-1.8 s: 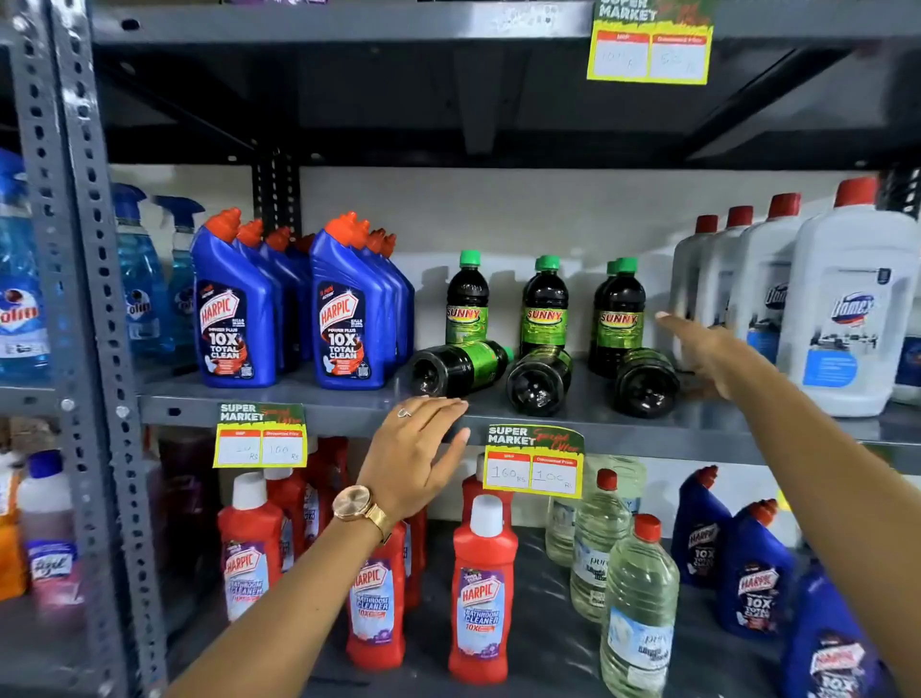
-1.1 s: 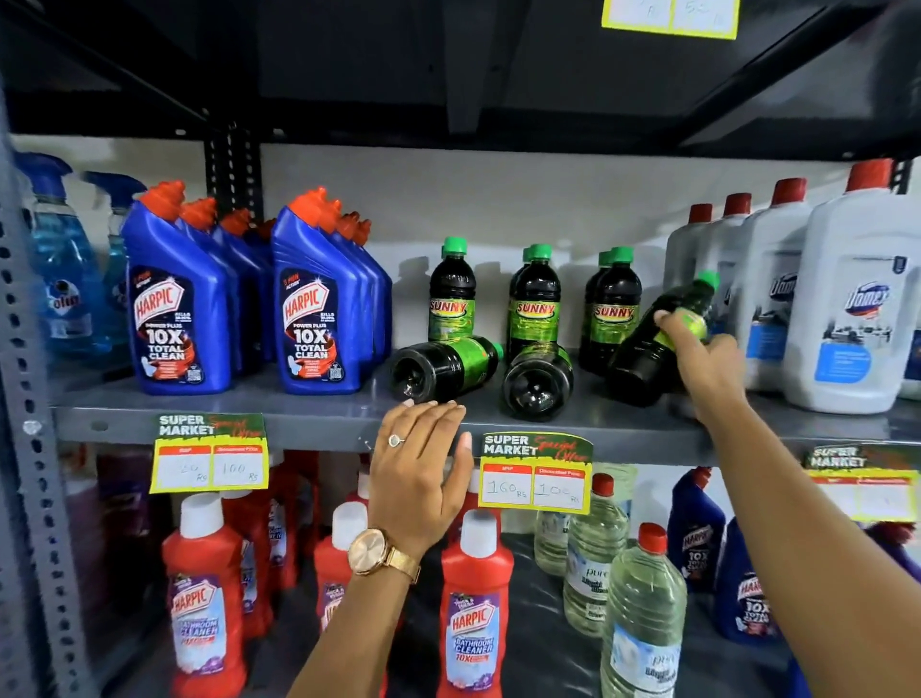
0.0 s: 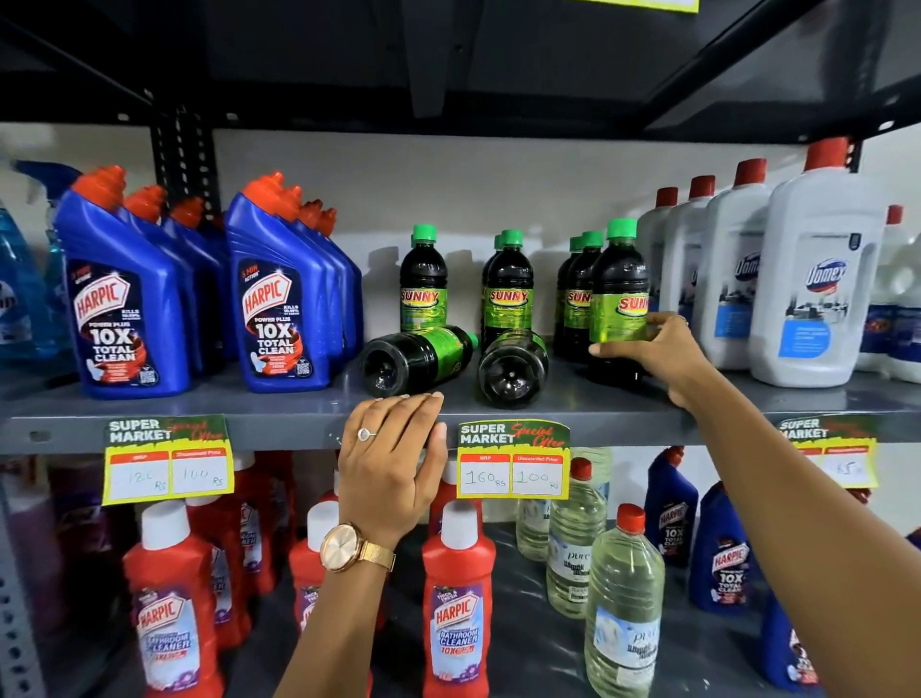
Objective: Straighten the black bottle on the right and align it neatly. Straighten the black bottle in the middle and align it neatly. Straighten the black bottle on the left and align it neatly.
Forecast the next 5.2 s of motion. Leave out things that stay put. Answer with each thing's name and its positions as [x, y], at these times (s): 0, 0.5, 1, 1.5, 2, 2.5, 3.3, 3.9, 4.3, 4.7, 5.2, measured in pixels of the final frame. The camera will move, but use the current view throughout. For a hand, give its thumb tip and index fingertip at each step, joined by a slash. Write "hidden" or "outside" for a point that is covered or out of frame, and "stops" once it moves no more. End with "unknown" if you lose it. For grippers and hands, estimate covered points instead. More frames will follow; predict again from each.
black Sunny bottle with green cap: [514, 367] [514, 367] [514, 367] [517, 364] [524, 304] stops
black Sunny bottle with green cap: [419, 358] [419, 358] [419, 358] [419, 358] [419, 358] [419, 358] [419, 358] [419, 358] [412, 363] [427, 357] [425, 305]
left hand: [434, 418]/[433, 393] [435, 421]/[434, 398] [413, 421]/[407, 389] [363, 420]/[348, 402] [363, 420]/[348, 401] [363, 416]/[351, 402] [363, 419]/[350, 403] [363, 423]/[348, 405] [361, 428]/[349, 404] [361, 432]/[352, 404] [353, 423]/[351, 404]
right hand: [591, 353]/[623, 327] [587, 349]/[636, 329] [554, 291]/[581, 336] [498, 328]/[511, 358] [503, 321]/[552, 310] [491, 339]/[532, 316] [489, 358]/[535, 329] [502, 267]/[547, 251] [388, 300]/[440, 358] [406, 320]/[426, 354] [396, 338]/[431, 317]

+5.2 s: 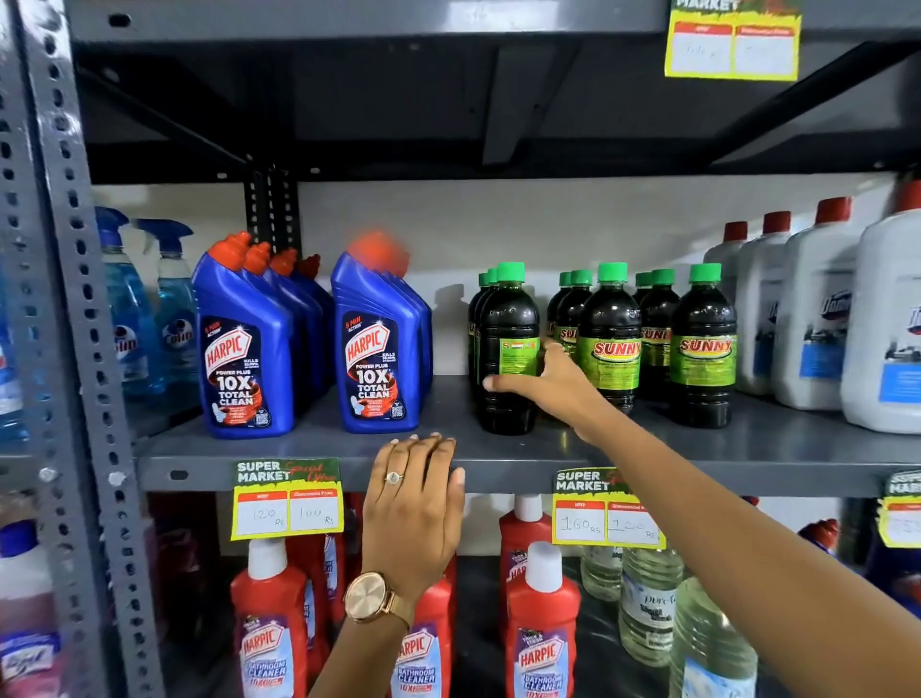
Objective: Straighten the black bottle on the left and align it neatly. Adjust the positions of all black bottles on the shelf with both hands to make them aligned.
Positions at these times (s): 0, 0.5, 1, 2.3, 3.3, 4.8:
left hand: [452, 467]/[444, 446] [454, 465]/[448, 444] [453, 468]/[446, 447] [535, 429]/[463, 353] [531, 430]/[503, 387] [542, 422]/[464, 336]
right hand: [485, 383]/[513, 361] [505, 414]/[505, 381] [489, 411]/[495, 379] [601, 404]/[639, 384] [580, 415]/[607, 381] [687, 389]/[742, 357]

